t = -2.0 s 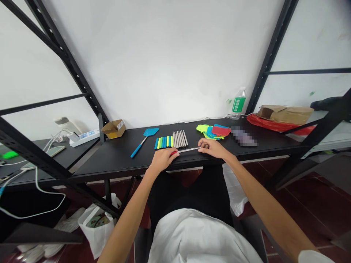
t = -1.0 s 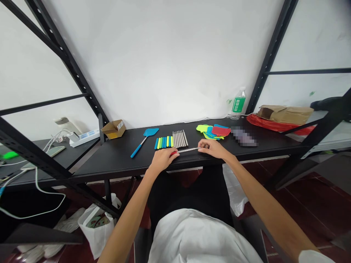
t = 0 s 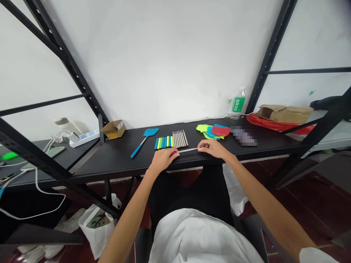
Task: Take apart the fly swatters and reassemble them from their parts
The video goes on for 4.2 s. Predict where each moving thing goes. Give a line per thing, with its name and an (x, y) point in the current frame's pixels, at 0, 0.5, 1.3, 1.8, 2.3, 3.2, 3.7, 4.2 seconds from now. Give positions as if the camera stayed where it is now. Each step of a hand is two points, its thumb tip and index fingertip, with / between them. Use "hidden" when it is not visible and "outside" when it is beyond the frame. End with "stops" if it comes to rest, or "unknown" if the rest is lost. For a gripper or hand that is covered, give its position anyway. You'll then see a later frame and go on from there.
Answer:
right hand: (199, 150)/(199, 150) (198, 148)/(198, 151) (197, 148)/(198, 153) (196, 149)/(197, 154) (194, 150)/(195, 155) (197, 146)/(196, 147) (216, 140)/(217, 140) (216, 141)/(216, 137)

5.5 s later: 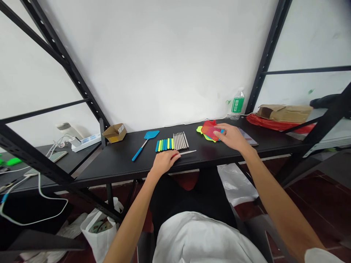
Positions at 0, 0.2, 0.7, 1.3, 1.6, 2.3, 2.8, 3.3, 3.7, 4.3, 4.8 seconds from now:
red mesh swatter head: (211, 131) (206, 136) (204, 137) (202, 139) (206, 137) (214, 146) (211, 148) (210, 148) (210, 148) (211, 148) (212, 151)
right hand: (215, 132)/(212, 128) (211, 137)/(207, 134) (208, 141)/(204, 138) (208, 143)/(205, 143) (210, 139)/(208, 139) (212, 144)/(210, 142) (208, 147)/(205, 146) (208, 147)/(206, 146) (208, 146)/(206, 147) (209, 147)/(205, 144) (208, 145)/(205, 143)

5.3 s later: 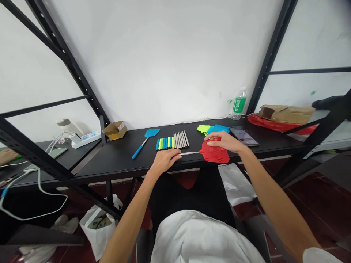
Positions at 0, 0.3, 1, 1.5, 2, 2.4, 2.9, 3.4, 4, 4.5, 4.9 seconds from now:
silver metal swatter rod: (189, 153) (189, 153) (186, 147) stops
red mesh swatter head: (214, 151) (215, 152) (211, 141) (210, 137) (207, 136) stops
left hand: (181, 156)/(181, 154) (181, 156)/(181, 154) (178, 151)/(179, 150) stops
right hand: (208, 143)/(205, 141) (208, 143)/(205, 141) (219, 133)/(214, 128) (217, 135)/(211, 133) (215, 137)/(215, 140) (216, 134)/(214, 136) (215, 135)/(214, 137) (217, 132)/(212, 127) (218, 132)/(213, 131) (218, 132)/(214, 132) (217, 133)/(215, 134)

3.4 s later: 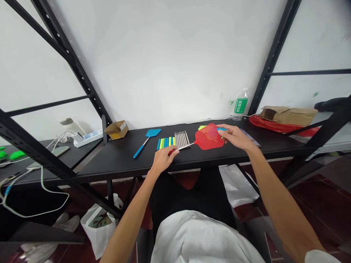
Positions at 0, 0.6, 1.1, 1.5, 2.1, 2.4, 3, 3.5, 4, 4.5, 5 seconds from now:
right hand: (218, 132)/(213, 128) (219, 133)/(215, 131) (219, 133)/(215, 132) (218, 133)/(216, 135) (215, 136)/(213, 139) (214, 136)/(210, 132) stops

